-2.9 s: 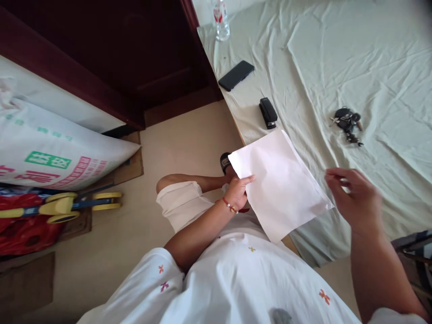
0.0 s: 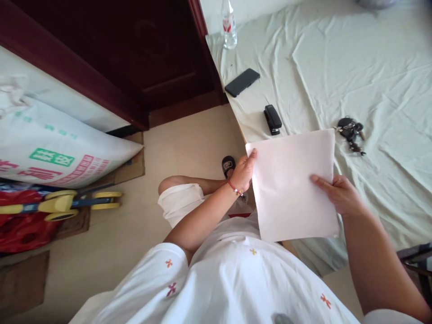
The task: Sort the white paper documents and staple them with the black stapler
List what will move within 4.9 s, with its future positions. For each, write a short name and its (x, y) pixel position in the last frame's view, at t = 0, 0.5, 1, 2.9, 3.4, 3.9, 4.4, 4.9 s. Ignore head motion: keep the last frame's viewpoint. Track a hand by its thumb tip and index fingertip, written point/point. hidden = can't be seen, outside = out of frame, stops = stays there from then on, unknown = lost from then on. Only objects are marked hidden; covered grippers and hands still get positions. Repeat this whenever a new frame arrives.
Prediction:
stack of white paper documents: (294, 186) (303, 177) (309, 168) (311, 164) (311, 167) (297, 178) (293, 175) (293, 175)
blank white paper sheet: (294, 186) (303, 177) (309, 168) (311, 164) (311, 167) (298, 178) (293, 175) (293, 175)
right hand: (310, 176)/(311, 186) (317, 155)/(320, 158) (322, 144)/(321, 144) (325, 140)/(323, 141) (329, 146)/(327, 146) (320, 156)/(324, 169) (318, 158)/(317, 159) (315, 160)/(314, 162)

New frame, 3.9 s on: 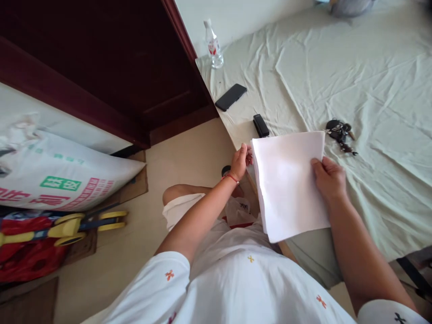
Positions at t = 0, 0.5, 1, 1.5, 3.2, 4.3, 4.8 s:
stack of white paper documents: (291, 184) (288, 181) (288, 181) (288, 181) (288, 179) (257, 161) (282, 174)
blank white paper sheet: (292, 184) (288, 181) (288, 181) (288, 181) (288, 179) (299, 164) (303, 172)
left hand: (242, 142)/(254, 153) (253, 150)/(252, 155) (253, 150)/(253, 153) (253, 151)/(253, 153) (254, 149)/(253, 153) (255, 153)/(254, 161) (259, 157)/(257, 155)
right hand: (312, 160)/(318, 172) (311, 162)/(310, 163) (308, 164)/(308, 166) (308, 164)/(308, 166) (309, 164)/(309, 165) (327, 158)/(326, 161) unknown

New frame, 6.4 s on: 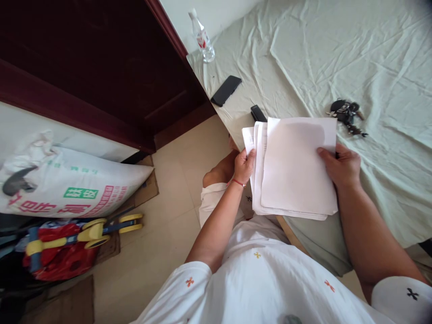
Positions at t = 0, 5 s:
right hand: (318, 151)/(319, 152) (367, 147)/(371, 145)

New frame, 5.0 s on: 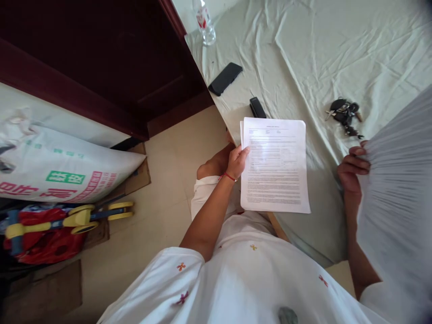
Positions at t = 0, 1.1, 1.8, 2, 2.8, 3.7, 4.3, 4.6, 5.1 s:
stack of white paper documents: (275, 165) (275, 165) (285, 170) (279, 170) (283, 207) (283, 211) (283, 214) stops
blank white paper sheet: hidden hidden hidden (361, 146) (303, 160) (303, 160) (301, 163) stops
left hand: (249, 147)/(255, 147) (249, 147)/(254, 149) (263, 150)/(265, 141) (262, 150)/(264, 144) (260, 152)/(264, 157) (258, 153)/(259, 162) (255, 153)/(260, 158) stops

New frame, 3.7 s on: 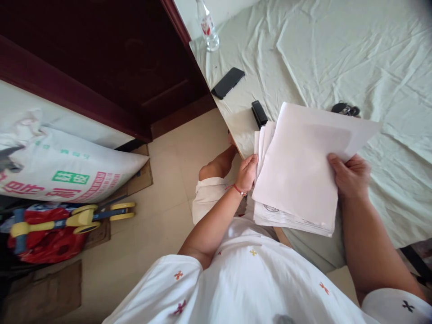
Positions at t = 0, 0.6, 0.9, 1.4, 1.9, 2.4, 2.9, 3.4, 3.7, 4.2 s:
stack of white paper documents: (283, 213) (284, 217) (284, 218) (284, 218) (284, 217) (266, 196) (291, 179) (288, 178) (274, 216) (277, 218)
blank white paper sheet: (304, 163) (301, 165) (301, 165) (301, 166) (305, 162) (309, 161) (331, 171) (358, 184) (306, 163) (304, 167)
left hand: (259, 155)/(260, 165) (256, 155)/(261, 160) (257, 154)/(262, 159) (259, 155)/(264, 160) (258, 155)/(262, 159) (257, 154)/(262, 155) (257, 153)/(261, 155) (257, 153)/(262, 156) (259, 153)/(263, 160) (259, 154)/(263, 162)
right hand: (328, 156)/(328, 154) (325, 156)/(325, 154) (325, 157)/(325, 154) (324, 157)/(325, 155) (330, 156)/(330, 159) (335, 155)/(337, 158) unknown

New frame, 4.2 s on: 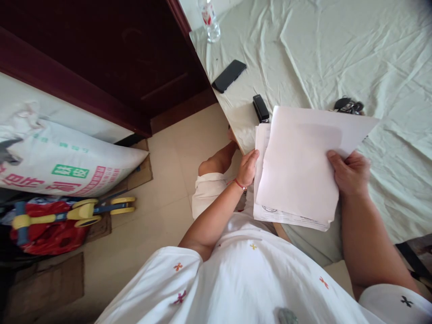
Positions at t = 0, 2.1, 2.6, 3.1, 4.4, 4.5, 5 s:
stack of white paper documents: (277, 213) (290, 174) (289, 173) (279, 165) (290, 174) stops
blank white paper sheet: (305, 163) hidden hidden (330, 179) (297, 173) stops

